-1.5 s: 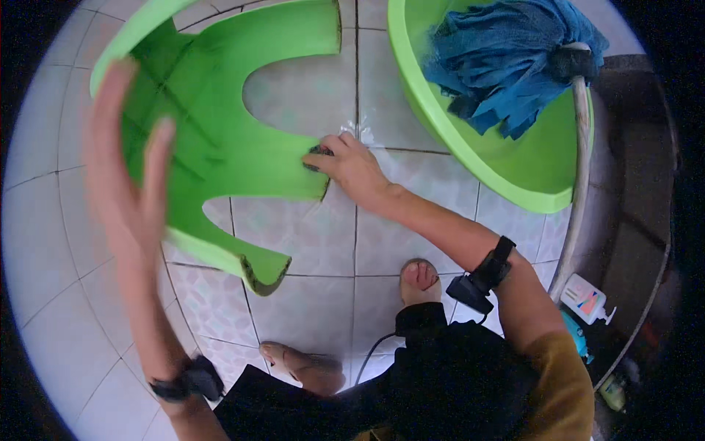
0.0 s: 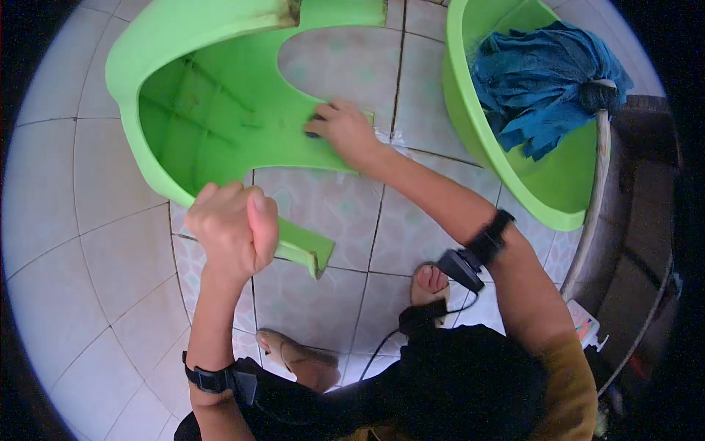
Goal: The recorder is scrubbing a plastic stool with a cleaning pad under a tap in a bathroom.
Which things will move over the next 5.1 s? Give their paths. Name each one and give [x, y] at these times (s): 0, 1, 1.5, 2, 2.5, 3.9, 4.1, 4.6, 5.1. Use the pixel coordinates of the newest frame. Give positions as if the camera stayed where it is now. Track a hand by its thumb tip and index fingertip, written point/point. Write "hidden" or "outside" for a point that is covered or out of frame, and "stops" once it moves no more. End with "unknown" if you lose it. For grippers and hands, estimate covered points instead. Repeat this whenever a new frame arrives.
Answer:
green plastic stool: [226, 121] [236, 115] [230, 127] [219, 129] [200, 133] [207, 164] [196, 171] [197, 175] [195, 160]
dark gray scouring pad: [314, 126] [369, 166] [325, 103] [319, 85] [316, 97] [323, 202] [328, 148] [306, 135] [293, 126]
left hand: [258, 190]/[258, 218] [192, 92]/[188, 157] [241, 180]/[215, 226] [252, 186]/[229, 232] [191, 156]/[177, 208] outside/[208, 45] outside/[200, 50] outside/[177, 44] [231, 19]/[181, 62]
right hand: [332, 134]/[313, 122] [373, 175]/[364, 158] [329, 109]/[326, 95] [338, 90]/[326, 75] [328, 98]/[317, 86] [333, 204]/[321, 187] [340, 156]/[329, 144] [320, 147]/[309, 136] [307, 138]/[293, 128]

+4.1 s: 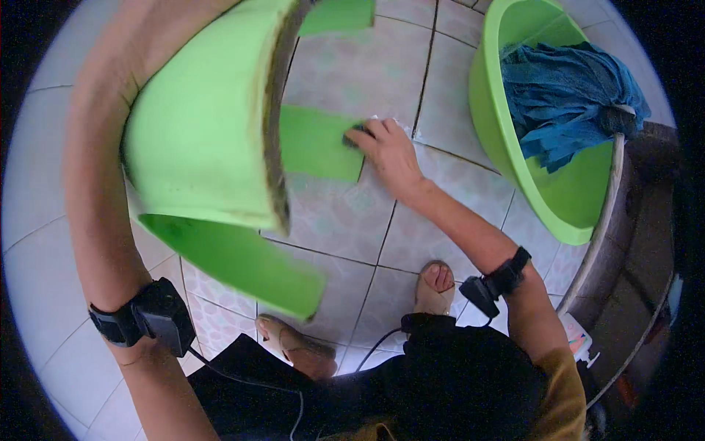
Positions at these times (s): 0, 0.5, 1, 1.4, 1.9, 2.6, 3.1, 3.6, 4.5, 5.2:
green plastic stool: [226, 143] [228, 144] [226, 136] [229, 131] [239, 153] [253, 171] [235, 182] [228, 186] [156, 178] [213, 51]
dark gray scouring pad: [355, 137] [333, 120] [320, 111] [323, 127] [333, 150] [432, 149] [436, 162] stops
left hand: outside/[248, 14] outside/[226, 2] outside/[222, 25] outside/[243, 1] outside/[221, 56] [218, 77]/[148, 172] [180, 133]/[139, 197] [229, 55]/[144, 148] [341, 129]/[203, 145] [305, 123]/[302, 123]
right hand: [365, 146]/[355, 132] [345, 135]/[336, 122] [333, 124]/[319, 112] [331, 134]/[321, 121] [340, 156]/[327, 144] [430, 157]/[441, 136] [506, 123]/[505, 130] [380, 29]/[350, 42] [516, 68]/[505, 77] [622, 182]/[637, 166]

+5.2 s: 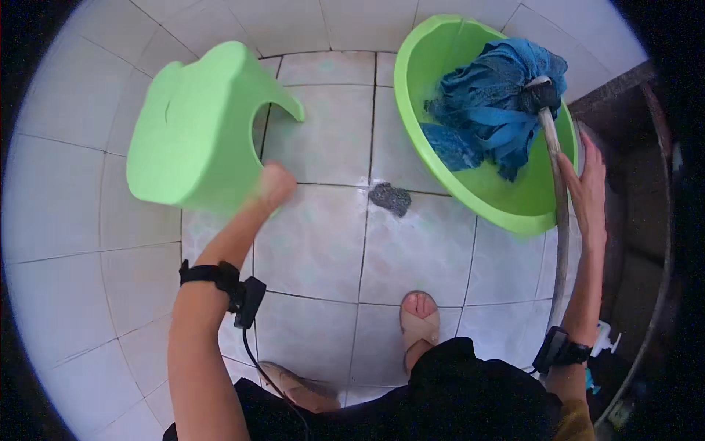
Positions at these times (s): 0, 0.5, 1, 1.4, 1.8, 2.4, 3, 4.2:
dark gray scouring pad: [390, 200] [395, 211] [294, 249] [224, 304] stops
blue mop with wooden handle: [501, 101] [492, 105] [487, 98] [506, 95] [497, 94] [500, 128] [473, 117] outside
left hand: [283, 188]/[281, 189] [393, 220]/[405, 203] [293, 263]/[291, 228] [302, 311]/[309, 269] [314, 328]/[322, 285] [315, 319]/[319, 271] [412, 178]/[396, 183] [226, 320]/[235, 306]
right hand: [570, 154]/[580, 130] [548, 165]/[559, 138] [522, 160]/[526, 135] [559, 180]/[570, 156] [552, 191]/[560, 159] [537, 175]/[551, 145] [501, 323]/[513, 300] unknown

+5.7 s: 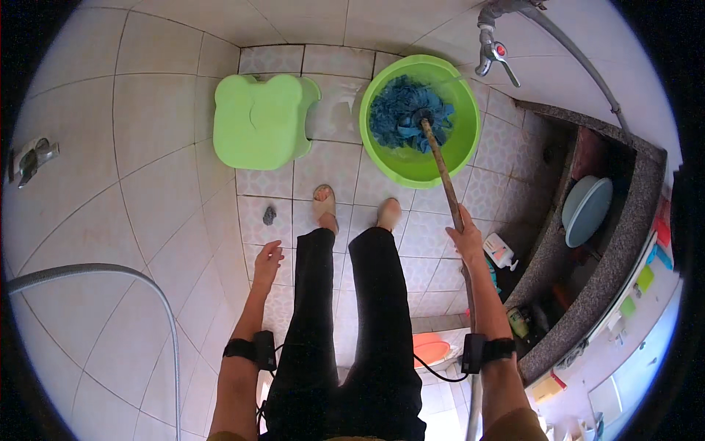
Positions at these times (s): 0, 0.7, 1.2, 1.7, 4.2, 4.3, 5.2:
blue mop with wooden handle: [411, 114] [408, 108] [419, 120] [424, 110] [425, 200] [431, 202] [495, 215]
left hand: [278, 248]/[279, 240] [315, 200]/[316, 192] [427, 60]/[436, 69] [406, 122]/[400, 127] [432, 188]/[438, 182] [430, 193]/[437, 188] [482, 253]/[480, 252]
right hand: [445, 231]/[460, 204] [460, 286]/[469, 256] [430, 212]/[427, 215] [447, 239]/[449, 213] [454, 247]/[424, 256] [455, 231]/[424, 238] [506, 130]/[488, 126]

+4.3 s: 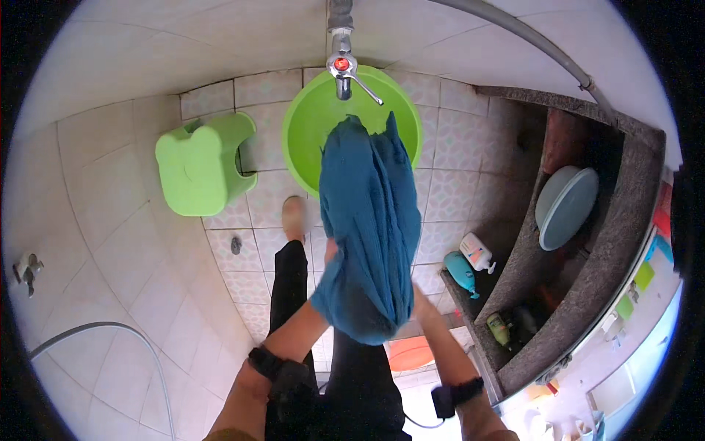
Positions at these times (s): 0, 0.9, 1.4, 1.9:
blue mop with wooden handle: [369, 234] [423, 258] [456, 269] [449, 270]
left hand: [348, 235]/[372, 220] [404, 302]/[422, 289] [468, 261]/[470, 248] [425, 263]/[401, 220]
right hand: [402, 261]/[377, 265] [429, 152]/[417, 145] [414, 185]/[432, 171] [430, 168]/[436, 162]

